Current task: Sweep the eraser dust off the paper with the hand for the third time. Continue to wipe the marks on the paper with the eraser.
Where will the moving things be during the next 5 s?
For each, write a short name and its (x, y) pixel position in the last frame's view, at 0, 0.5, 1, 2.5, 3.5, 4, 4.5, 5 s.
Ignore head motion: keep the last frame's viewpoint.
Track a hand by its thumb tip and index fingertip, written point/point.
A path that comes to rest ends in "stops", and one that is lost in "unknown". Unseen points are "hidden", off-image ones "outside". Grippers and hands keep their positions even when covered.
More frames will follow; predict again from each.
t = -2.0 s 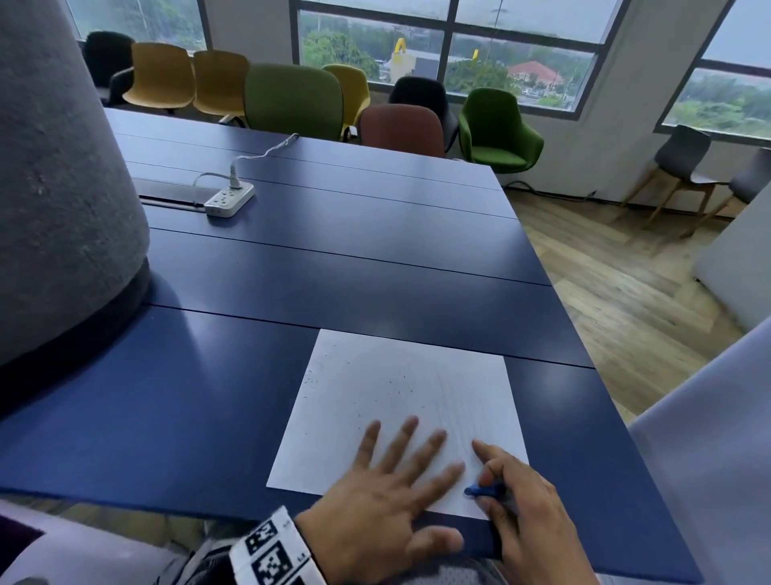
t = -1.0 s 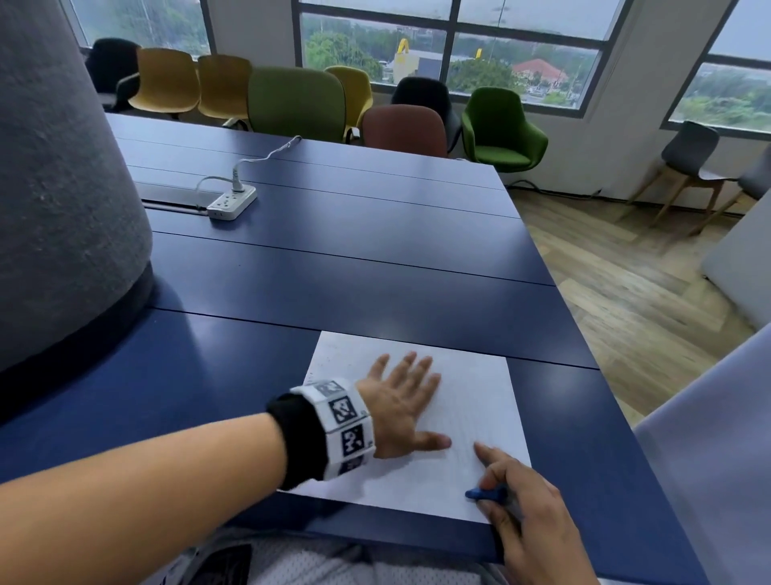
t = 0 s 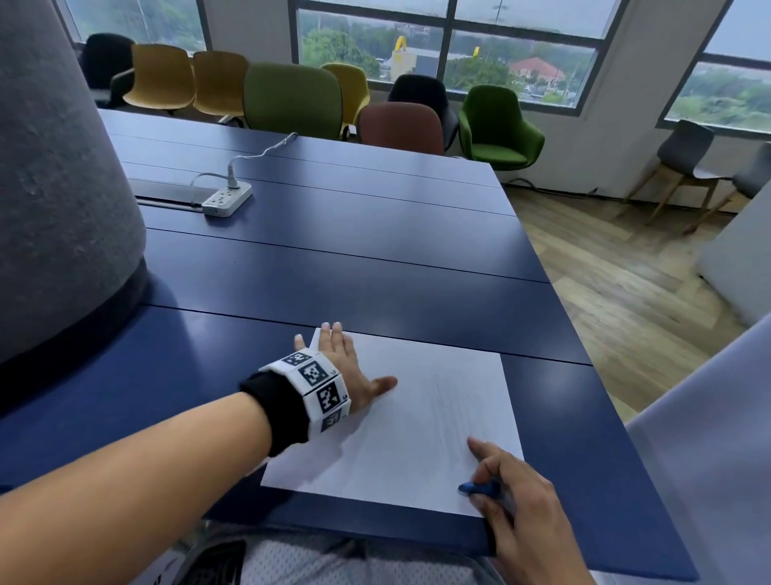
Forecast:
blue eraser: (478, 489) (479, 487) (476, 389) (422, 366) (428, 394) (424, 372) (432, 385) (430, 357)
left hand: (392, 380)/(348, 332) (387, 382)/(356, 337) (387, 432)/(397, 344) (389, 430)/(384, 334) (387, 429)/(401, 339) (386, 432)/(406, 350) stops
right hand: (474, 506)/(470, 493) (473, 510)/(469, 491) (471, 395)/(480, 391) (419, 366)/(426, 363) (427, 397)/(428, 394) (424, 375)/(427, 371) (434, 390)/(438, 384) (429, 363)/(437, 359)

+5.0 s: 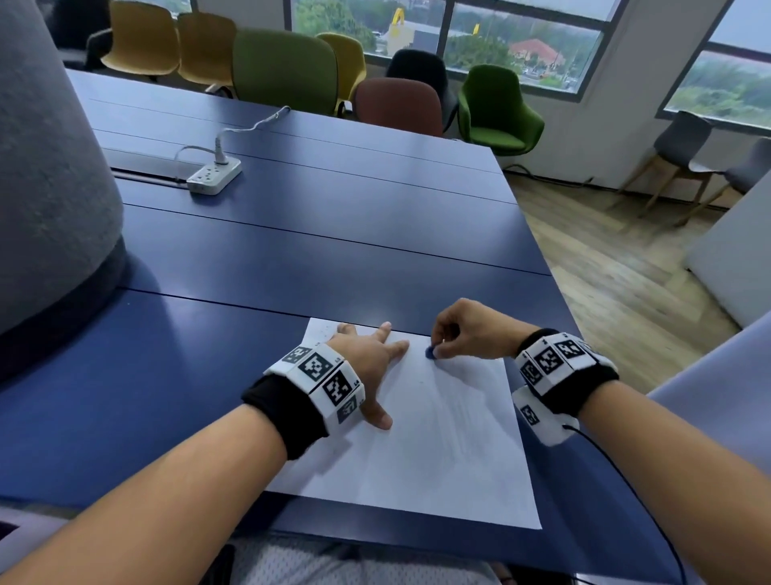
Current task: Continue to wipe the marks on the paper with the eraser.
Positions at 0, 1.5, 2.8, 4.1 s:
blue eraser: (431, 352) (438, 362) (435, 390) (425, 371)
right hand: (429, 358)/(438, 354) (438, 366)/(443, 361) (435, 397)/(439, 392) (427, 376)/(431, 372)

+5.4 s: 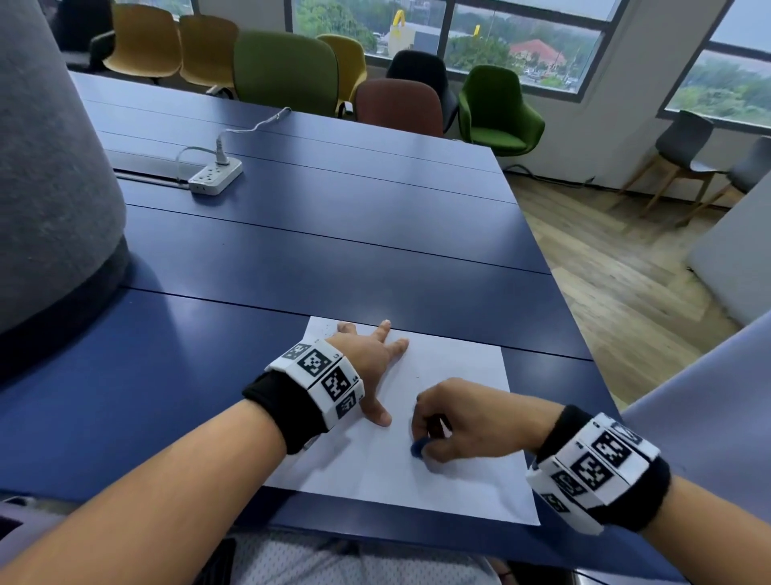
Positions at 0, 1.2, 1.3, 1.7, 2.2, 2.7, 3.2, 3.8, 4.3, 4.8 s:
blue eraser: (420, 446) (435, 357) (436, 354) (433, 381) (449, 449) (441, 358) (452, 427) (445, 434) (450, 366) (451, 384)
left hand: (380, 429)/(403, 341) (382, 429)/(411, 344) (381, 430)/(411, 344) (380, 430)/(411, 344) (382, 429)/(410, 343) (382, 431)/(412, 345) (381, 430)/(411, 344) (382, 432)/(412, 345) (376, 427)/(409, 342) (378, 426)/(423, 347)
right hand: (426, 451)/(419, 446) (436, 362)/(444, 360) (440, 360)/(445, 359) (434, 388)/(438, 385) (451, 449)/(450, 443) (444, 362)/(449, 360) (455, 429)/(452, 425) (451, 440)/(447, 436) (452, 373)/(453, 370) (452, 386)/(451, 381)

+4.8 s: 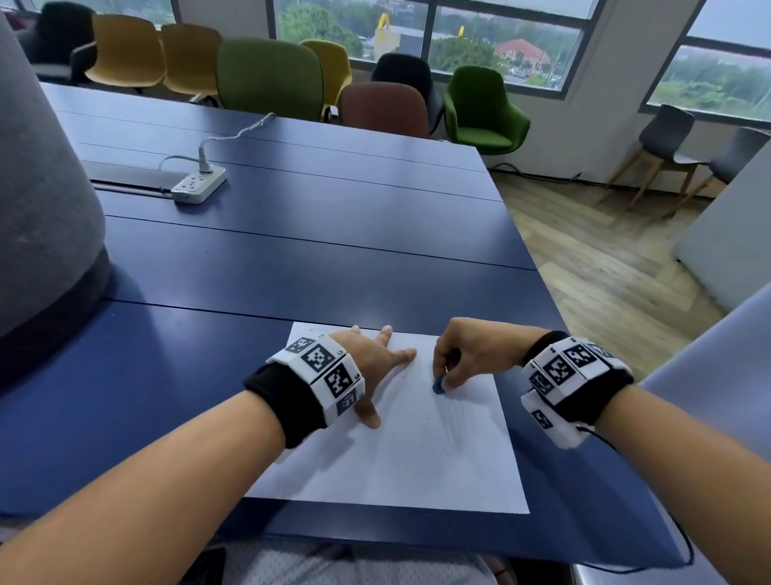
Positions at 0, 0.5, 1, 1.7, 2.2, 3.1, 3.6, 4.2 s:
blue eraser: (440, 385) (432, 363) (432, 385) (427, 409) (439, 411) (437, 376) (432, 389) (431, 386)
left hand: (368, 430)/(412, 349) (371, 431)/(416, 351) (370, 430)/(417, 352) (367, 431)/(416, 352) (372, 432)/(417, 352) (399, 451)/(419, 349) stops
right hand: (441, 386)/(440, 382) (434, 367)/(436, 362) (436, 393)/(435, 388) (430, 418)/(426, 413) (441, 417)/(442, 411) (439, 384)/(443, 380) (434, 389)/(434, 384) (433, 386)/(432, 382)

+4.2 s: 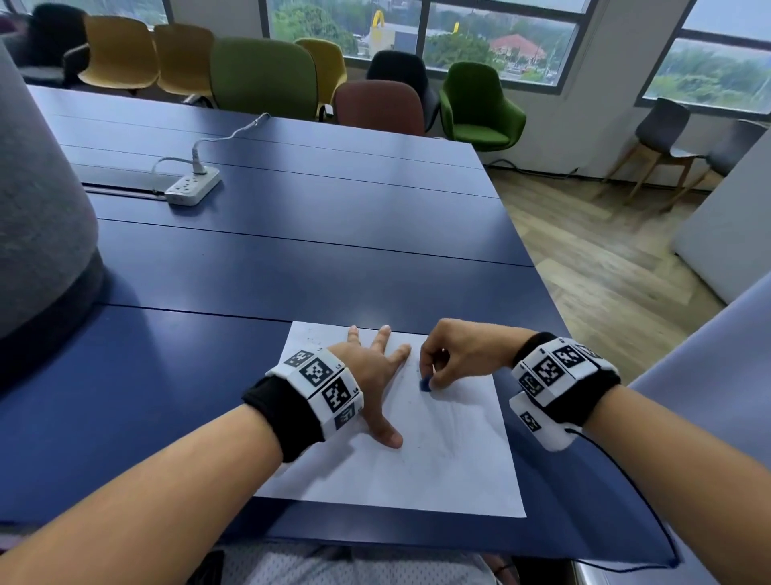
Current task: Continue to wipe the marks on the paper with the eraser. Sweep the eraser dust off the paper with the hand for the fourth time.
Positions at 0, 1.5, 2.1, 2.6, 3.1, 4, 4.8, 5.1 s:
blue eraser: (426, 384) (441, 378) (442, 420) (443, 455) (492, 483) stops
left hand: (394, 450)/(407, 343) (397, 448)/(418, 347) (396, 450)/(417, 346) (396, 450)/(415, 347) (397, 450)/(403, 350) (482, 532)/(458, 467) (484, 463)/(482, 397) (401, 396)/(366, 341)
right hand: (429, 384)/(428, 380) (444, 384)/(445, 383) (445, 425)/(444, 420) (448, 457)/(443, 452) (477, 502)/(484, 492) (477, 507)/(483, 492) (474, 504)/(479, 486) (477, 500)/(483, 487)

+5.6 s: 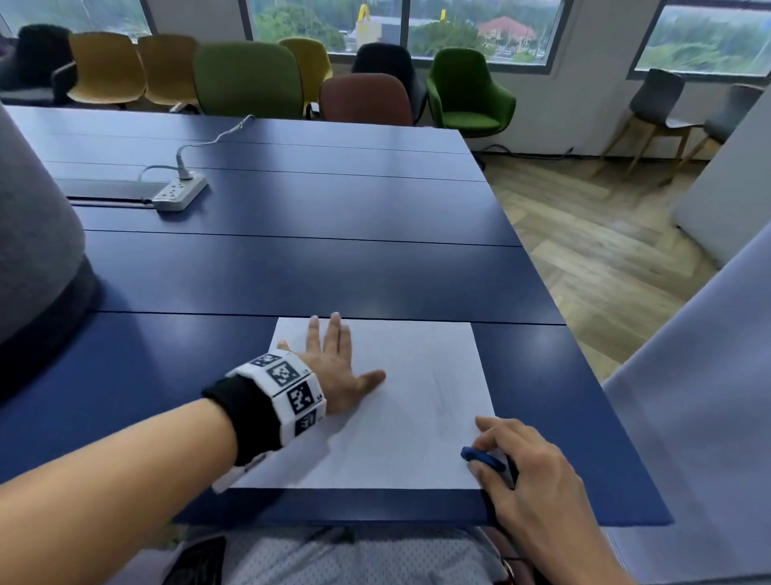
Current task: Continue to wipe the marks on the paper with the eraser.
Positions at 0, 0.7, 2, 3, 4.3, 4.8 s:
blue eraser: (483, 458) (460, 347) (433, 364) (433, 339) (448, 389) (438, 375)
left hand: (381, 373)/(348, 325) (411, 432)/(410, 332) stops
right hand: (465, 472)/(470, 462) (460, 343)/(469, 339) (434, 366)/(435, 360) (433, 344)/(437, 341) (450, 390)/(449, 388) (438, 379)/(441, 377)

